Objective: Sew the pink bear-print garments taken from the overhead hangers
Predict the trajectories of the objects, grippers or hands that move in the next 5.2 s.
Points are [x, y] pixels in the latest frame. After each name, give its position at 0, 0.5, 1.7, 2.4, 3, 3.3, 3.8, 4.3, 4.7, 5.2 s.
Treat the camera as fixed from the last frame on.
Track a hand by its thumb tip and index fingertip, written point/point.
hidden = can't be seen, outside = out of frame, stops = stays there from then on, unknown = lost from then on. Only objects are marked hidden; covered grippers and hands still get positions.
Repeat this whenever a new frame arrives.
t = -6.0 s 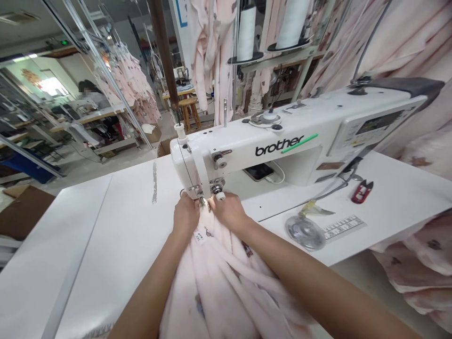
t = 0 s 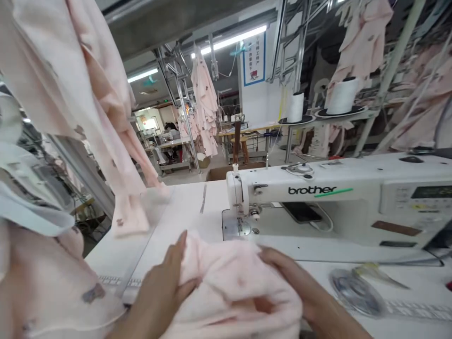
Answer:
pink bear-print garment: [230, 292] [235, 314] [244, 309] [235, 299] [235, 281] [238, 290] [239, 287] [240, 286] [240, 293] [239, 293]
right hand: [256, 255]/[254, 257] [260, 269]/[263, 283] [244, 262]/[249, 269] [247, 263]/[239, 265] [247, 233]/[248, 237] [247, 228]/[250, 229] [251, 227]/[252, 228] [251, 226]/[252, 229] stops

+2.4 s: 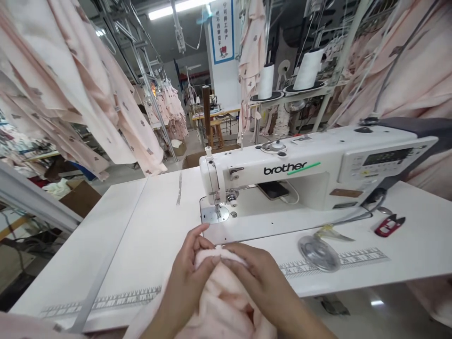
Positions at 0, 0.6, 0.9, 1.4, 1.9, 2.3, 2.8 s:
pink bear-print garment: [215, 301] [215, 275] [220, 277] [221, 273] [221, 273] [222, 279] [221, 279]
left hand: [214, 249]/[212, 233] [220, 219]/[219, 223] [216, 214]/[217, 218] [215, 213]/[216, 217] [213, 212]/[216, 215] [213, 211]/[215, 213] [212, 208]/[214, 208]
right hand: [226, 257]/[218, 261] [225, 220]/[227, 223] [225, 213]/[228, 213] [229, 211]/[229, 212] [228, 210]/[229, 212] stops

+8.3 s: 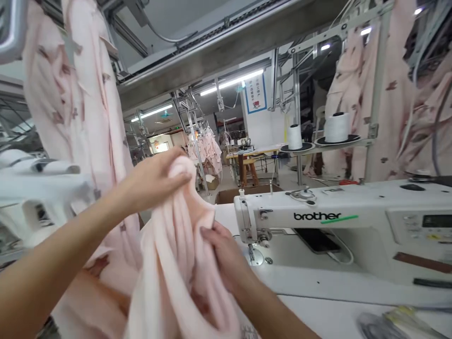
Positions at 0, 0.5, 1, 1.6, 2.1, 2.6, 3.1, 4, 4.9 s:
pink bear-print garment: [180, 264] [228, 302] [254, 322] outside outside [248, 330] [254, 322] [258, 312] [255, 332]
left hand: [187, 179]/[185, 165] [227, 301]/[230, 277] [256, 301]/[266, 307] [249, 313]/[260, 321] [238, 307]/[247, 308] [245, 286]/[251, 283] [249, 260]/[248, 264] [247, 253]/[252, 253] [246, 250]/[249, 254]

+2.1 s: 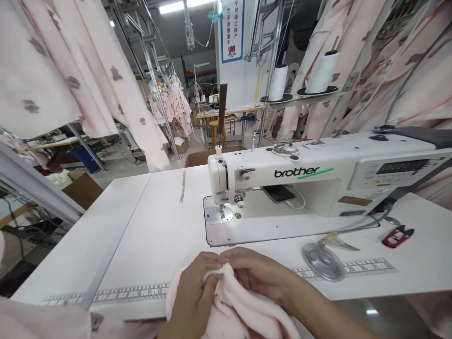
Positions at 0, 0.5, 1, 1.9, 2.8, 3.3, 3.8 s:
pink bear-print garment: [233, 309] [223, 300] [224, 275] [227, 262] [223, 278] [224, 273] [225, 263]
left hand: [211, 272]/[220, 272] [220, 255]/[225, 249] [221, 221]/[219, 225] [217, 213]/[222, 212] [216, 210]/[219, 213] [217, 209]/[219, 207] [216, 209]/[220, 207]
right hand: [225, 267]/[225, 273] [232, 254]/[225, 265] [231, 220]/[231, 225] [235, 214]/[235, 218] [234, 211]/[233, 212] [232, 207]/[233, 212] [237, 204]/[234, 208]

